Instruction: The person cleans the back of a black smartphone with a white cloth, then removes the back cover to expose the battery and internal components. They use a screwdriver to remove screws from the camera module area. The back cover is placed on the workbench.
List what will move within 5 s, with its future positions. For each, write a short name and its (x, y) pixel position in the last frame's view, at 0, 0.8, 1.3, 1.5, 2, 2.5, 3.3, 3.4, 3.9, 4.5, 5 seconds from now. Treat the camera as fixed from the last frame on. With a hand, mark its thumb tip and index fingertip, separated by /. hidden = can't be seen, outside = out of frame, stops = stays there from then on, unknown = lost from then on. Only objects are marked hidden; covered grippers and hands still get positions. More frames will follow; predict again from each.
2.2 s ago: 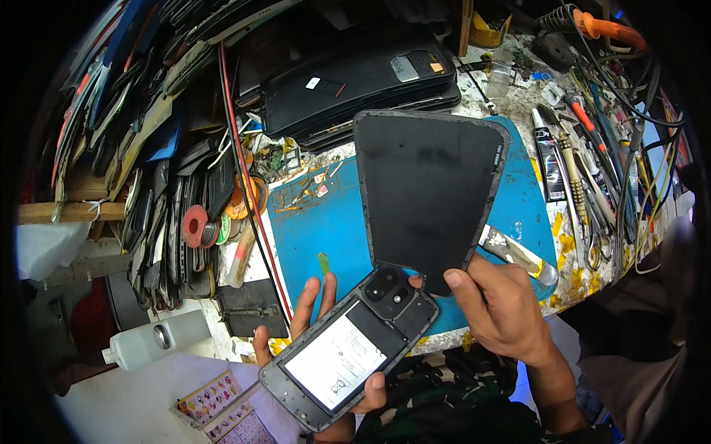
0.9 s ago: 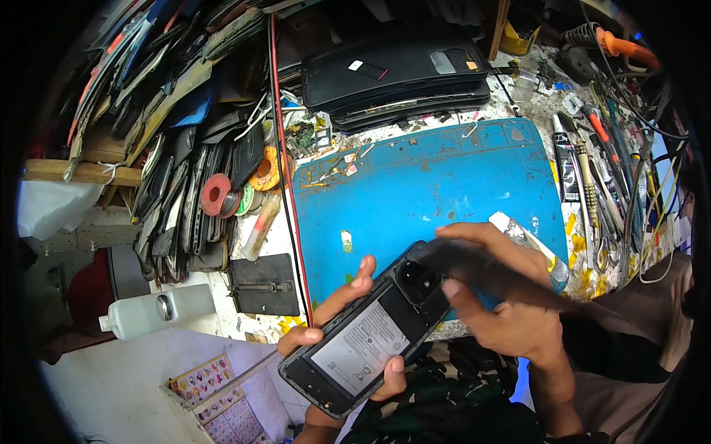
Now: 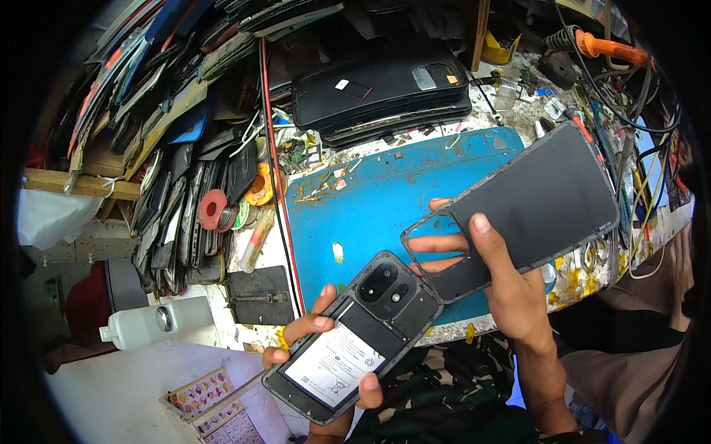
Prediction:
black smartphone with exposed battery: (353, 337) (362, 346) (363, 345) (365, 344) (359, 342) (365, 346) (367, 350) (366, 345) (429, 271) (433, 273) (443, 289)
dark phone back cover: (517, 213) (429, 212) stops
left hand: (375, 383)/(301, 331) (431, 389)/(365, 312) (413, 374)/(362, 302) (447, 381)/(386, 295) (447, 388)/(383, 294) (442, 389)/(380, 299) (430, 398)/(344, 313) (442, 393)/(371, 297) (409, 373)/(375, 288) (422, 376)/(397, 301) (414, 375)/(429, 319)
right hand: (488, 205)/(439, 203) (403, 368)/(415, 252) (394, 344)/(385, 261) (406, 326)/(366, 279) (390, 362)/(368, 274) (404, 309)/(383, 263) (389, 355)/(408, 213) (391, 348)/(419, 211) (450, 251)/(473, 161) (447, 270)/(415, 279) (456, 275)/(427, 286)

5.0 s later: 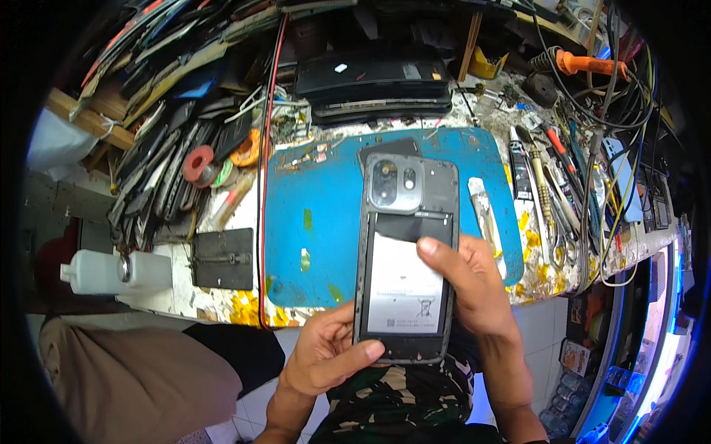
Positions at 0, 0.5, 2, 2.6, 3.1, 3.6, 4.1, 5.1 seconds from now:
black smartphone with exposed battery: (408, 261) (408, 272) (311, 238) (291, 336) (295, 333) (312, 292) (359, 257) (367, 254)
dark phone back cover: (389, 150) (389, 150) (389, 150) (400, 201) (388, 191) (476, 184) (511, 187) outside
left hand: (370, 352)/(391, 296) (380, 362)/(397, 306) (371, 349)/(322, 277) (283, 401)/(217, 279) (283, 389)/(229, 274) (308, 342)/(244, 241) (380, 305)/(311, 222) (377, 301)/(318, 227)
right hand: (421, 242)/(392, 258) (420, 244)/(394, 260) (343, 338)/(362, 207) (379, 253)/(422, 208) (385, 239)/(422, 166) (503, 223)/(499, 196) (542, 224)/(549, 210) outside

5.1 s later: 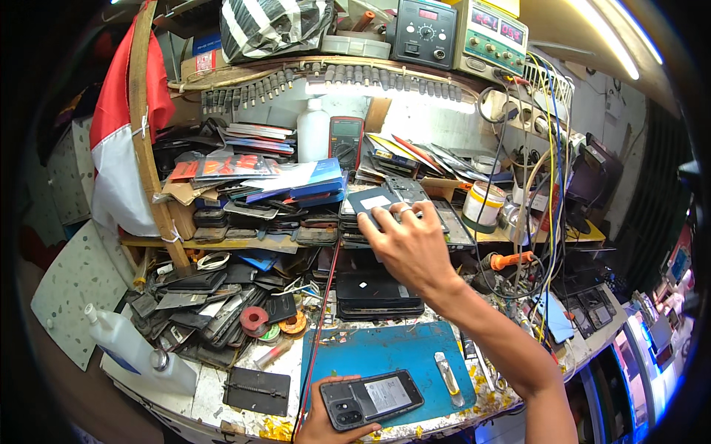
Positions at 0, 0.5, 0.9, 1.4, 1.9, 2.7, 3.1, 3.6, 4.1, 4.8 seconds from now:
black smartphone with exposed battery: (371, 398) (367, 401) (361, 399) (365, 395) (372, 387) (388, 388) stops
beige precision screwdriver: (483, 346) (483, 346) (483, 346) (482, 340) (502, 325) (501, 337) (478, 357) (418, 375) (416, 375) (384, 407)
left hand: (378, 428)/(338, 381) (371, 430)/(332, 380) (361, 428)/(317, 375) (355, 425)/(319, 368) (359, 419)/(327, 362) (372, 420)/(347, 361) (377, 421)/(356, 366) (371, 425)/(364, 397) (370, 422)/(353, 407) (368, 421)/(354, 405)
right hand: (376, 230)/(374, 216) (348, 236)/(359, 203) (519, 331)/(511, 323) (485, 354)/(491, 343) (495, 344)/(502, 335) (498, 349)/(502, 341) (465, 370)/(482, 341) (392, 396)/(450, 337) (392, 398)/(440, 337) (378, 427)/(373, 404)

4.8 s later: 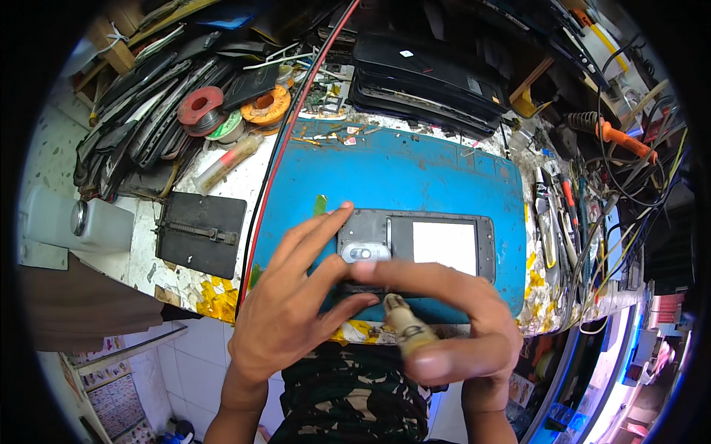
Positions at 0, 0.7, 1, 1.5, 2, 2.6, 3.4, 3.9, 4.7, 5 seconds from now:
black smartphone with exposed battery: (416, 249) (414, 251) (416, 247) (416, 238) (408, 253) (410, 241) (394, 269) (400, 249) (405, 253) (408, 255)
beige precision screwdriver: (405, 324) (423, 311) (441, 325) (438, 298) (430, 289) (423, 281) (421, 272) (432, 277) (440, 280) (446, 292)
left hand: (365, 300)/(346, 271) (365, 304)/(349, 272) (374, 310)/(371, 259) (379, 299)/(398, 272) (380, 309)/(364, 256) (366, 312)/(347, 216) (321, 344)/(323, 199) (371, 306)/(365, 270) (367, 301)/(362, 278) (371, 304)/(363, 280)
right hand: (381, 356)/(383, 304) (393, 376)/(448, 351) (387, 365)/(413, 335) (393, 343)/(424, 323) (395, 309)/(392, 291) (400, 309)/(388, 273) (425, 270)/(427, 237) (442, 300)/(459, 174) (474, 313)/(517, 157) (453, 325)/(487, 219)

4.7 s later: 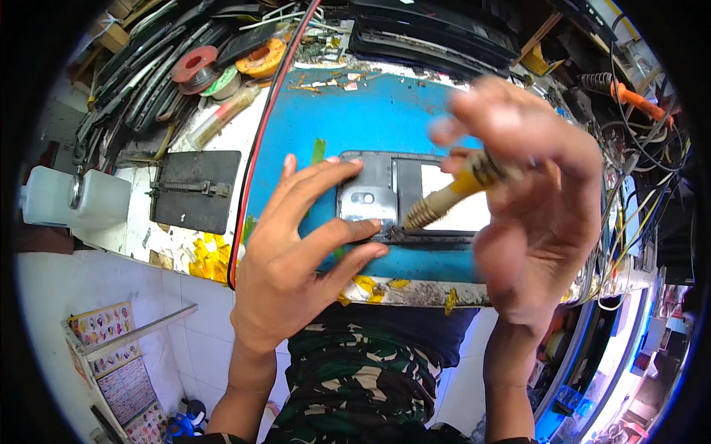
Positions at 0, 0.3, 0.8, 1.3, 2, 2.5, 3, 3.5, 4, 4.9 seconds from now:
black smartphone with exposed battery: (413, 196) (416, 199) (415, 192) (437, 195) (437, 195) (428, 193) (418, 193) (418, 192) (418, 190) (421, 153)
beige precision screwdriver: (453, 192) (462, 200) (464, 184) (584, 148) (535, 100) (442, 87) (446, 96) (444, 96) (445, 99) (449, 114)
left hand: (371, 252)/(366, 224) (376, 255)/(367, 226) (379, 240)/(379, 216) (386, 198)/(382, 176) (391, 0)/outside (378, 259)/(374, 101) (370, 256)/(377, 168) (369, 256)/(371, 185) (364, 257)/(366, 186) (315, 436)/(332, 356)
right hand: (502, 225)/(530, 62) (474, 246)/(504, 117) (413, 230)/(494, 93) (566, 138)/(623, 83) (526, 93)/(558, 50) (417, 110)/(464, 19) (412, 126)/(465, 30) (410, 132)/(463, 31) (409, 136)/(462, 32) (422, 178)/(478, 57)

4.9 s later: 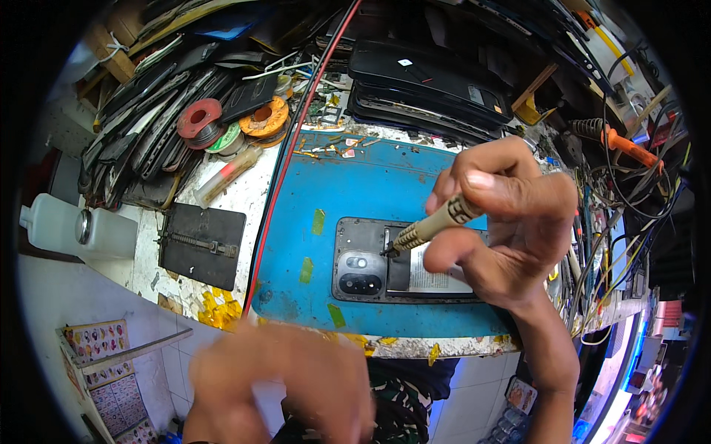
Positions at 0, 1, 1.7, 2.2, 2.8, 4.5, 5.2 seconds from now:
beige precision screwdriver: (433, 225) (413, 217) (413, 208) (416, 204) (420, 213) (406, 207) (407, 207)
left hand: outside/(335, 420) (394, 297)/(382, 185) (406, 262)/(377, 153) (403, 250)/(400, 153) (396, 266)/(410, 165) (366, 211)/(373, 143) (399, 63)/(403, 32)
right hand: (408, 273)/(464, 175) (419, 249)/(410, 167) (412, 244)/(411, 151) (412, 230)/(405, 133) (409, 245)/(414, 163) (387, 245)/(406, 161) (408, 196)/(384, 160)

